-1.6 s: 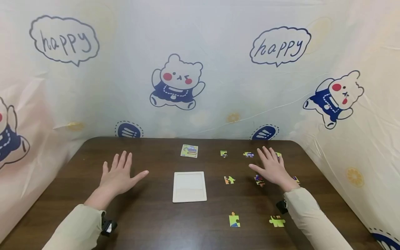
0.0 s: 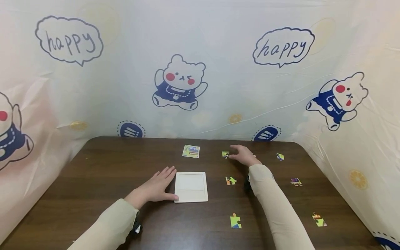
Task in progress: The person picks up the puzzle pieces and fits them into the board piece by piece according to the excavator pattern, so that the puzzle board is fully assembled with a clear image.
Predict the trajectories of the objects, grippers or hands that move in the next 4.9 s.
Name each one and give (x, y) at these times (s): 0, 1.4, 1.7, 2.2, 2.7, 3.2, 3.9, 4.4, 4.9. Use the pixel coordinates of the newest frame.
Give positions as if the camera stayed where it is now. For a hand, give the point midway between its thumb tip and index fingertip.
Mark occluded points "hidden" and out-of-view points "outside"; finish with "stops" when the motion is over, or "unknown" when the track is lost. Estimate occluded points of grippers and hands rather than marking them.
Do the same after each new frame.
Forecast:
green corner puzzle piece with excavator arm: (226, 154) (209, 154) (194, 164) (182, 178) stops
right hand: (224, 152) (206, 155) (191, 165) (180, 178) (179, 179) (177, 180) (177, 182) (177, 182) (193, 166)

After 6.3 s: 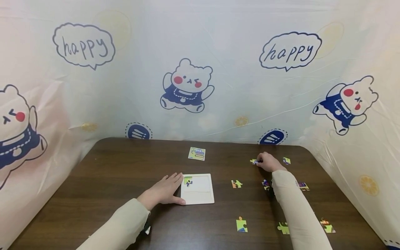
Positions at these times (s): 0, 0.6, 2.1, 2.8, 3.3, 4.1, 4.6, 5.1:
green and blue puzzle piece with cab window: (256, 162) (234, 158) (196, 179) stops
right hand: (252, 163) (231, 159) (193, 180) (190, 182) (190, 182) (250, 150) (279, 161) (281, 167)

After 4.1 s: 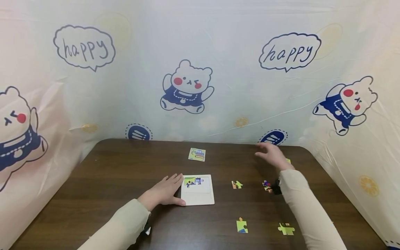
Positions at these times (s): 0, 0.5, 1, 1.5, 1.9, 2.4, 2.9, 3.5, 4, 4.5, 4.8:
green corner puzzle piece with blue patch: (288, 161) (287, 161) (286, 163) (284, 165) (281, 166) (280, 168) (264, 161) (227, 166) (207, 180) stops
right hand: (250, 150) (279, 162) (282, 168) (280, 168) (279, 169) (279, 172) (261, 163) (225, 168) (204, 180) (200, 182) (199, 183)

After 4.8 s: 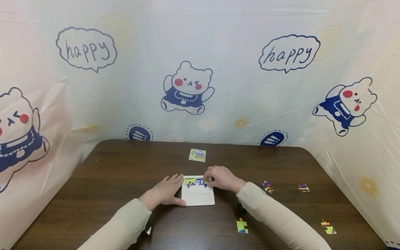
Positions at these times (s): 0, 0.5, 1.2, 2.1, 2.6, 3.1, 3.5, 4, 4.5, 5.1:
green puzzle piece with orange patch: hidden hidden hidden (237, 185) (238, 185) (227, 181) (207, 183) (191, 190) stops
right hand: (199, 184) (199, 184) (201, 182) (234, 186) (234, 186) (223, 183) (204, 186) (188, 191) stops

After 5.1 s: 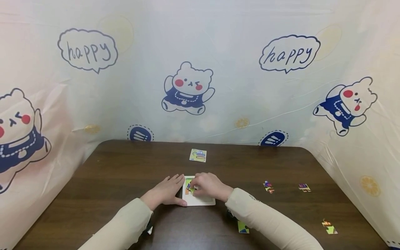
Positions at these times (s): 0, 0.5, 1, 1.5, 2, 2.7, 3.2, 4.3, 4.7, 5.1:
purple, red and orange puzzle piece: (269, 187) (269, 187) (269, 187) (269, 187) (269, 187) (268, 187) (269, 187) (235, 180) (213, 183) (200, 188)
right hand: (186, 192) (184, 193) (183, 193) (197, 183) (232, 174) (265, 187) (266, 189) (233, 182) (210, 184) (197, 189)

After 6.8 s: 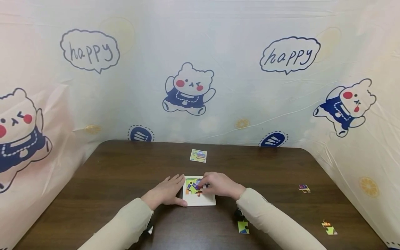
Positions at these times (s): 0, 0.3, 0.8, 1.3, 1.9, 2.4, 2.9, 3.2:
purple striped puzzle piece: (304, 188) (304, 188) (304, 188) (304, 188) (304, 188) (304, 189) (302, 186) (290, 176)
right hand: (195, 190) (208, 181) (251, 170) (293, 177) (303, 189) (302, 190) (301, 189) (288, 179)

